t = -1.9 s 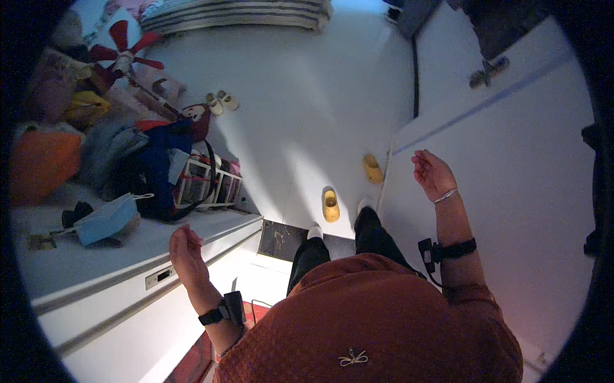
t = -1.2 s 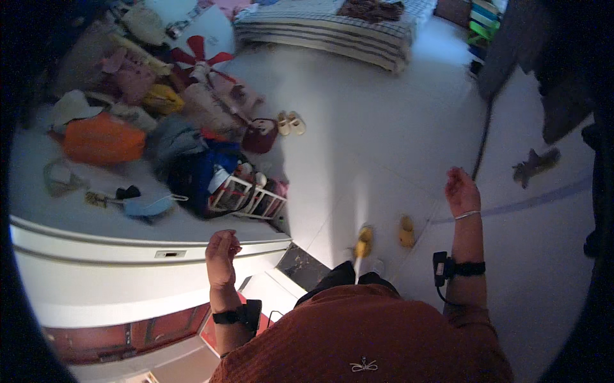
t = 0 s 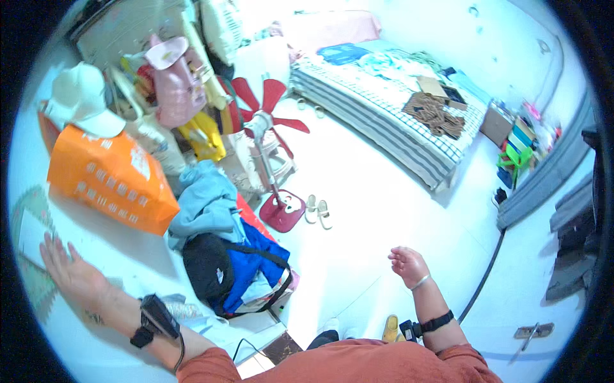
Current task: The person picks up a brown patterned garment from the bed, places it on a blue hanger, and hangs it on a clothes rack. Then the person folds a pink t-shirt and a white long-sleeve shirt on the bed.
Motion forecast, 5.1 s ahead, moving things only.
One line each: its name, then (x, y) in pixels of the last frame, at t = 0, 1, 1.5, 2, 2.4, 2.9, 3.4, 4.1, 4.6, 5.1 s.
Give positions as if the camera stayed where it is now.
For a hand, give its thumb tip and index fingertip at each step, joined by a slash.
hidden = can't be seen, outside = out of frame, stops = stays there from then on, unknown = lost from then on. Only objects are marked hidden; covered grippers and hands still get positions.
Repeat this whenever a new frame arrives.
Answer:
left hand: (51, 254)/(45, 242) (320, 117)/(319, 113) (325, 134)/(327, 133) (345, 111)/(348, 113) (366, 89)/(367, 91) (391, 79)/(392, 81) (406, 76)/(408, 79) (409, 89)/(410, 92) (413, 94)/(414, 97) unknown
right hand: (400, 249)/(395, 252) (450, 172)/(447, 174) (444, 151)/(440, 153) (453, 141)/(450, 143) (450, 125)/(448, 126) (455, 112)/(453, 113) (466, 109)/(464, 111) (442, 117)/(445, 122) (437, 122)/(435, 124) (443, 116)/(444, 118)

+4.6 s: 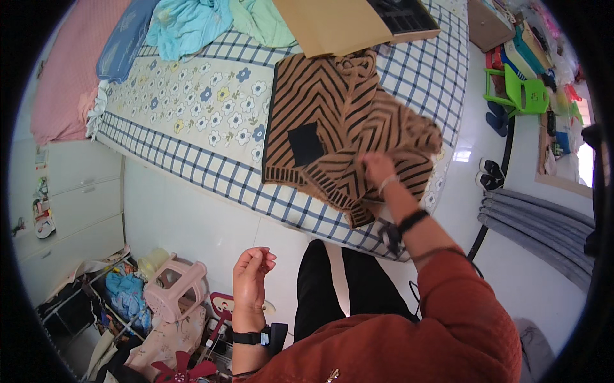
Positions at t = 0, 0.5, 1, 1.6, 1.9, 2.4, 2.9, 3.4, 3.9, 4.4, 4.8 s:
brown patterned garment: (345, 139) (335, 151) (333, 149) (335, 227) (321, 267) (107, 303) (112, 355) (78, 305) (83, 292) (62, 282) (54, 277)
right hand: (364, 163)/(359, 165) (378, 160)/(382, 153) (358, 189)/(362, 172) (368, 201)/(358, 206) (340, 181)/(298, 195) (125, 350)/(124, 333) (98, 355)/(99, 361) (55, 296)/(50, 303) (66, 267)/(64, 265) (46, 291)/(43, 288) (41, 279)/(40, 278)

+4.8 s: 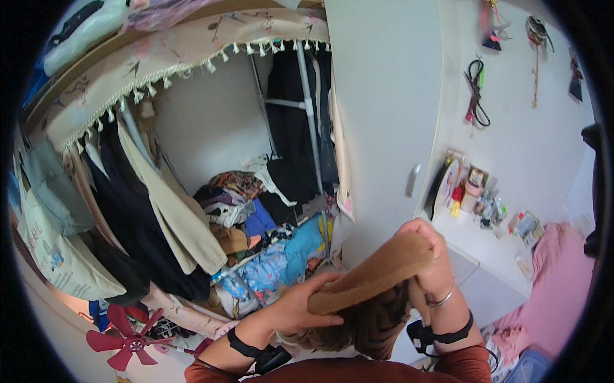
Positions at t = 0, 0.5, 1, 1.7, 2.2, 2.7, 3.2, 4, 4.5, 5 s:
brown patterned garment: (365, 302) (354, 237) (304, 217) (277, 181) (271, 178) (269, 180) stops
left hand: (341, 318)/(341, 278) (353, 254)/(349, 240) (296, 207)/(296, 197) (269, 176)/(260, 179) (263, 176)/(260, 179) (268, 177)/(267, 179) (270, 179)/(269, 181) (272, 179)/(272, 177) stops
right hand: (394, 254)/(399, 239) (344, 202)/(341, 193) (309, 162)/(304, 158) (320, 47)/(326, 46) (320, 24)/(325, 22) (316, 16)/(321, 15) (315, 31)/(316, 34) (308, 21)/(309, 26) stops

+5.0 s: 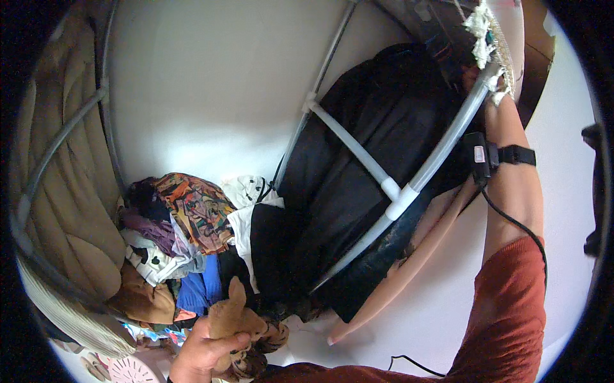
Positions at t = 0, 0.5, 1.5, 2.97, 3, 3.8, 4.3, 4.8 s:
brown patterned garment: (244, 327) (232, 334) (238, 312) (241, 299) (240, 300) (240, 345) (240, 369) outside
blue hanger: hidden hidden hidden hidden hidden hidden (473, 121) (477, 278)
left hand: (250, 340)/(249, 315) (234, 342)/(233, 314) (236, 318)/(233, 295) (231, 306)/(231, 293) (231, 307)/(231, 296) (234, 348)/(230, 315) (233, 371)/(231, 339) outside/(226, 364)
right hand: (476, 50)/(466, 57) (484, 44)/(473, 50) (446, 44)/(445, 53) (440, 58)/(445, 65) (442, 59)/(447, 67) (448, 85)/(449, 91) (465, 111)/(461, 114) (513, 278)/(510, 257)

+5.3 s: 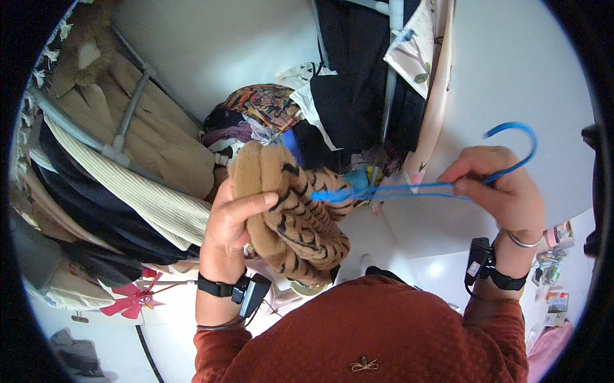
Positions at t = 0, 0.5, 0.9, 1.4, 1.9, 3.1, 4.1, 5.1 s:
brown patterned garment: (288, 211) (285, 200) (313, 205) (323, 229) (296, 221) (258, 160) (279, 173) (324, 161)
blue hanger: (441, 190) (394, 206) (361, 195) (345, 206) (324, 236) (207, 159) (129, 128) (168, 133)
left hand: (275, 195)/(277, 158) (269, 185)/(266, 144) (333, 239)/(333, 189) (307, 243)/(306, 196) (286, 242)/(282, 192) (164, 172)/(152, 164) (183, 177)/(171, 152) (233, 171)/(213, 142)
right hand: (460, 188)/(449, 181) (392, 204)/(388, 202) (340, 206)/(342, 205) (376, 163)/(350, 133) (328, 204)/(315, 150) (355, 30)/(350, 29) (414, 132)/(409, 117) (468, 158)/(474, 121)

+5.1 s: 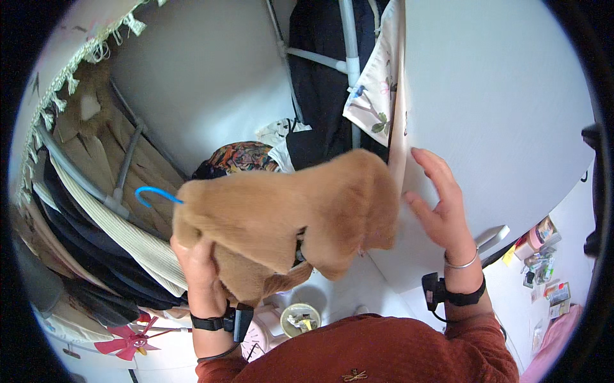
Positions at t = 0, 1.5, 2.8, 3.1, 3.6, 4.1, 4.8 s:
brown patterned garment: (288, 215) (400, 139) (403, 84) (405, 72) (390, 49) (361, 25) (290, 29)
blue hanger: (161, 193) (422, 61) outside outside outside hidden hidden
left hand: (214, 227)/(198, 202) (350, 65)/(355, 44) (357, 64)/(364, 58) (362, 58)/(364, 55) (350, 49)/(353, 52) outside (243, 9)/(241, 9)
right hand: (415, 195)/(417, 161) (469, 134)/(477, 120) (432, 1)/outside outside outside outside outside

